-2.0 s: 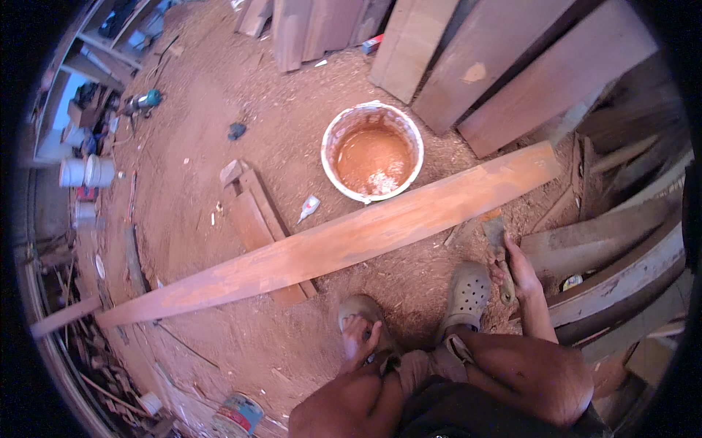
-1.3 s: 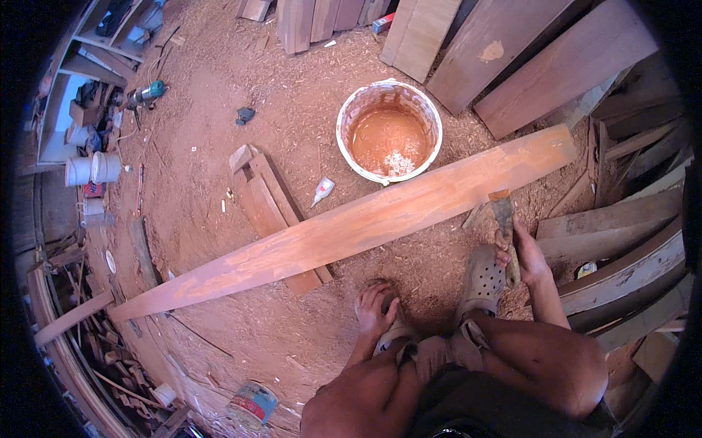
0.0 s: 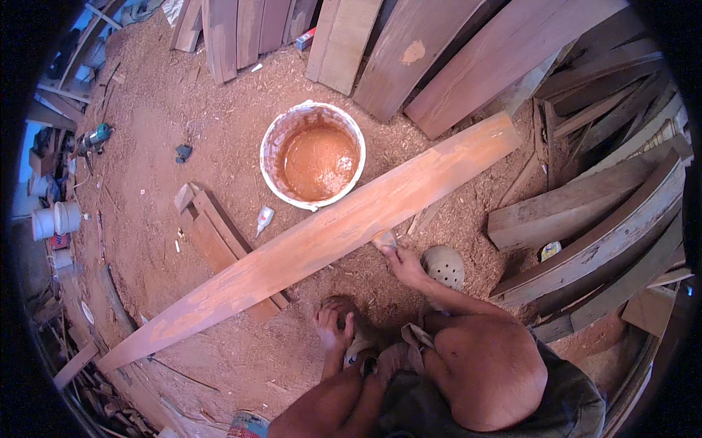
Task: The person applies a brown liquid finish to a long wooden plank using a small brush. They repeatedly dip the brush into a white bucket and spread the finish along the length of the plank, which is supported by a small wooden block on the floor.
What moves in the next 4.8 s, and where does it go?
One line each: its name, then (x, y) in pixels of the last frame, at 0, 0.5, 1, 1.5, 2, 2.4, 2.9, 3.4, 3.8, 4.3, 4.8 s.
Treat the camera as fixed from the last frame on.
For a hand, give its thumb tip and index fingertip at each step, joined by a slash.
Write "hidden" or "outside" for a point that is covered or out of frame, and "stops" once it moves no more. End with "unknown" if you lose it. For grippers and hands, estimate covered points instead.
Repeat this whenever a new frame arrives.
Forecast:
metal putty knife (scraper): (389, 247) (408, 251) (430, 231) (423, 223) (383, 249) (470, 180) (441, 178) (450, 178) (441, 175) (430, 174) (479, 159)
right hand: (386, 247)/(392, 258) (405, 256)/(404, 270) (427, 240)/(430, 226) (424, 220)/(426, 219) (392, 247)/(386, 245) (471, 187)/(468, 168) (447, 186)/(445, 166) (454, 183)/(450, 166) (447, 188)/(444, 170) (437, 181)/(426, 167) (479, 165)/(471, 149)

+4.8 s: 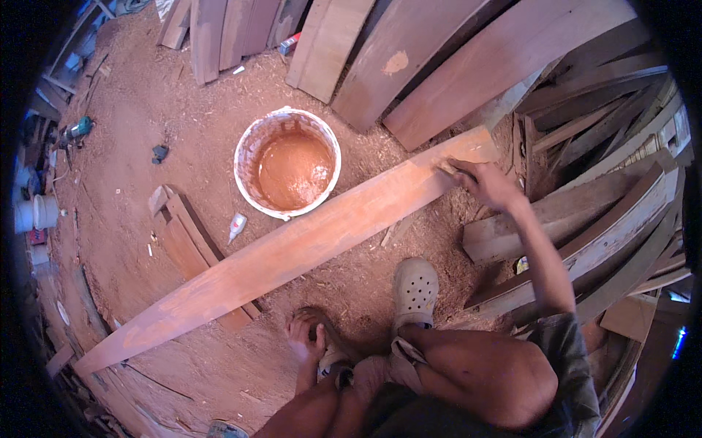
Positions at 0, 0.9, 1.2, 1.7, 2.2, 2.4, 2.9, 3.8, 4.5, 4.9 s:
metal putty knife (scraper): (456, 172) (431, 176) (439, 173) (450, 175) (428, 168) (475, 155) (492, 155) (492, 162) (500, 161) (492, 166)
right hand: (456, 178)/(449, 162) (435, 183)/(433, 166) (442, 179)/(442, 163) (452, 183)/(449, 164) (437, 174)/(424, 163) (472, 165)/(464, 155) (492, 159)/(502, 159) (489, 164)/(502, 163) (498, 160)/(508, 155) (488, 166)/(500, 166)

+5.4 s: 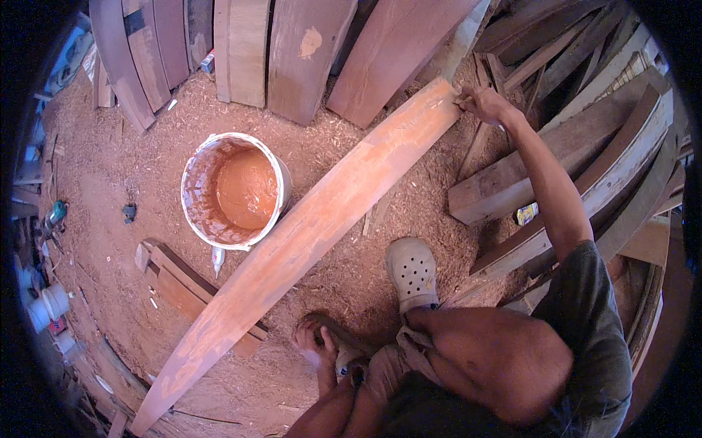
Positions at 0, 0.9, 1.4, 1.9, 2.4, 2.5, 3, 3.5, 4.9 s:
metal putty knife (scraper): (463, 100) (459, 155) (398, 175) (409, 198) (438, 166) (433, 169) (433, 157) (389, 197) (238, 173)
left hand: (324, 327)/(318, 325) (326, 326)/(319, 324) (328, 324)/(323, 321) (326, 320)/(322, 318) (325, 322)/(320, 321) (326, 321)/(321, 320) (327, 323)/(322, 320) (331, 319)/(325, 318) (335, 317)/(328, 316)
right hand: (459, 105)/(465, 97) (447, 142)/(448, 136) (401, 175)/(399, 179) (412, 197)/(416, 204) (436, 170)/(430, 165) (437, 166)/(435, 168) (432, 153)/(436, 148) (392, 195)/(395, 182) (256, 181)/(257, 173)

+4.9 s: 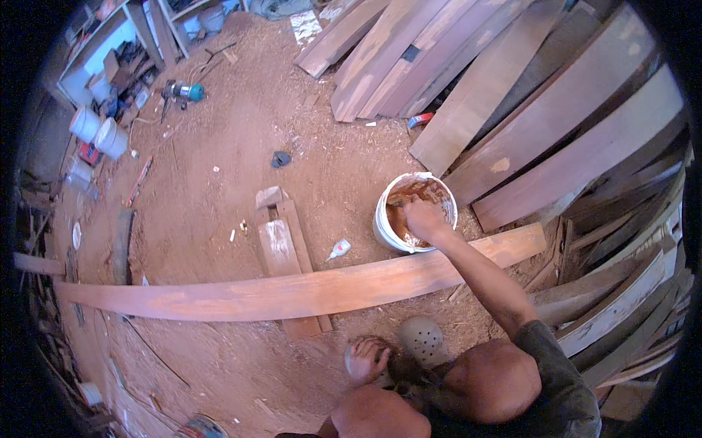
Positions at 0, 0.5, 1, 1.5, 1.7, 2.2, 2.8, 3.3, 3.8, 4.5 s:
metal putty knife (scraper): (399, 206) (418, 234) (420, 234) (416, 212) (425, 236) (409, 229) (408, 205) (430, 212) (465, 234) (414, 209)
right hand: (409, 219)/(410, 215) (427, 231)/(430, 230) (431, 234)/(433, 235) (426, 217)/(428, 219) (429, 235)/(431, 235) (419, 235)/(422, 234) (415, 220)/(419, 219) (441, 211)/(437, 214) (467, 234)/(463, 230) (420, 211)/(424, 210)

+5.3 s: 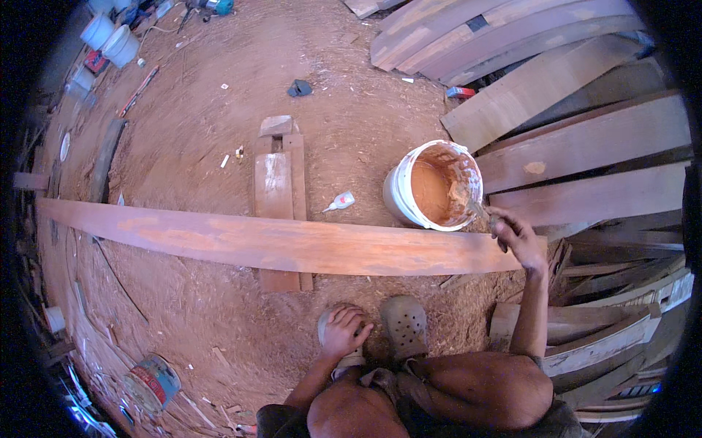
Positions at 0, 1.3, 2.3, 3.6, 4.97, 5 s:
metal putty knife (scraper): (478, 210) (407, 189) (162, 208) (124, 210) stops
left hand: (370, 326)/(364, 319) (265, 388)/(257, 386) (236, 389)/(221, 369) (166, 335)/(159, 325) (186, 322)/(182, 323) (186, 322)/(182, 323)
right hand: (494, 227)/(488, 214) (417, 206)/(405, 186) (142, 184)/(153, 199) (123, 220)/(129, 198) stops

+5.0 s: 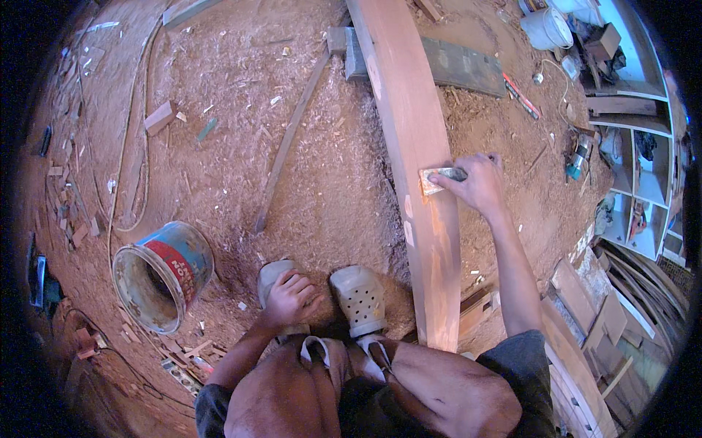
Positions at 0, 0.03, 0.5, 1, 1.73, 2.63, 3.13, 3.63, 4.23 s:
metal putty knife (scraper): (443, 177) (441, 176) (441, 157) (435, 139) (426, 120) (432, 85) (423, 151) (490, 187) (432, 107)
right hand: (435, 183)/(453, 174) (435, 181)/(453, 172) (431, 162)/(449, 154) (428, 144)/(453, 144) (420, 122)/(448, 124) (435, 93)/(435, 83) (424, 155)/(427, 161) (500, 202)/(498, 198) (423, 107)/(443, 109)

